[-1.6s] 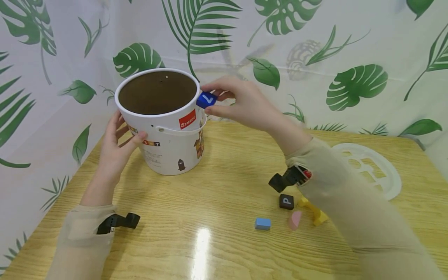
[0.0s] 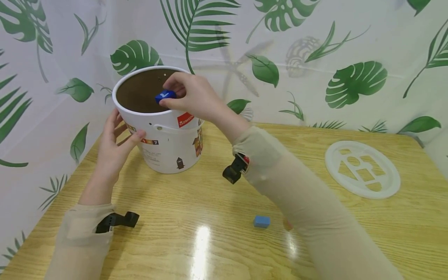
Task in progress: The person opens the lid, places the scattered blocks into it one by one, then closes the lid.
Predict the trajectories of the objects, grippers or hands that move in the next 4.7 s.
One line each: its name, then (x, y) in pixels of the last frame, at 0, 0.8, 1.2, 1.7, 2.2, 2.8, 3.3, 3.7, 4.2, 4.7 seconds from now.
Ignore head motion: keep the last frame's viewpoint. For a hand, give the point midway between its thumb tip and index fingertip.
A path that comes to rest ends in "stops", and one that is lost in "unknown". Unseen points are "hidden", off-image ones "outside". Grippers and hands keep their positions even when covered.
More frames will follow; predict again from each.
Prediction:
right hand: (176, 101) (177, 99) (177, 99) (177, 100) (194, 102) (268, 133) (293, 162) (297, 172) (296, 176) (296, 177)

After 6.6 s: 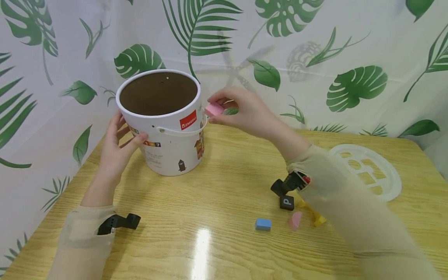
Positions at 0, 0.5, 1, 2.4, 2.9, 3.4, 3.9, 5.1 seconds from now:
pink rectangular block: (214, 110) (184, 102) (167, 100) (169, 96) hidden hidden hidden hidden
right hand: (218, 116) (191, 107) (176, 104) (178, 101) (178, 101) (176, 101) (188, 114) (259, 211)

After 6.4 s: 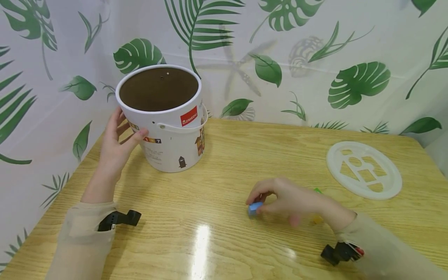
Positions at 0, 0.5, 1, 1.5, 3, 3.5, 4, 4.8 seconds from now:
light blue rectangular block: (255, 208) (241, 184) (218, 144) (193, 100) hidden hidden hidden hidden
right hand: (257, 203) (244, 181) (224, 142) (201, 100) (179, 100) (179, 100) (197, 106) (272, 168)

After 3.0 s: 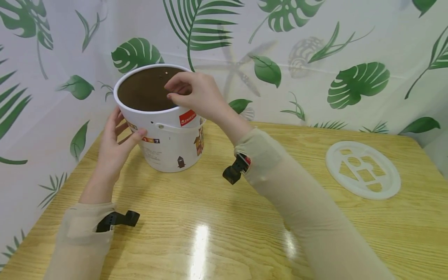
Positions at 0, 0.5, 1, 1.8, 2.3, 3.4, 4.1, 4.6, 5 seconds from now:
black block with letter P: (287, 199) (287, 199) (287, 199) (287, 199) (287, 199) (286, 197) (283, 190) (271, 168) (253, 144)
right hand: (180, 98) (179, 98) (198, 103) (273, 165) (285, 186) (282, 192) (280, 186) (270, 166) (255, 142)

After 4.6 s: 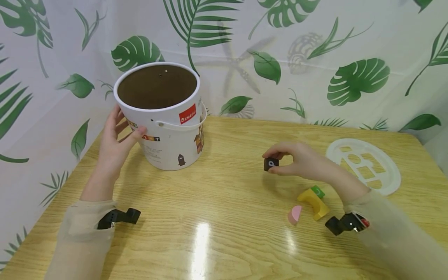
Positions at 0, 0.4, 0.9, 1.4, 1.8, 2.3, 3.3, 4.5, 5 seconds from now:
black block with letter P: (271, 164) (254, 139) (214, 101) (178, 81) (168, 81) (171, 88) (172, 88) hidden hidden
right hand: (270, 163) (255, 139) (220, 103) (186, 86) (177, 89) (179, 94) (180, 93) (190, 102) (243, 148)

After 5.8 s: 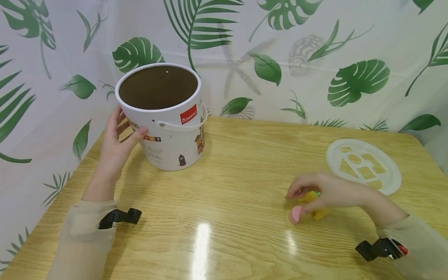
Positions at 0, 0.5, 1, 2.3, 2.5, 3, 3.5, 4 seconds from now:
pink half-round block: (295, 215) (295, 215) (290, 212) (245, 160) (234, 146) (199, 101) (169, 88) (171, 98)
right hand: (295, 199) (294, 207) (289, 206) (250, 160) (239, 146) (205, 104) (178, 89) (180, 98)

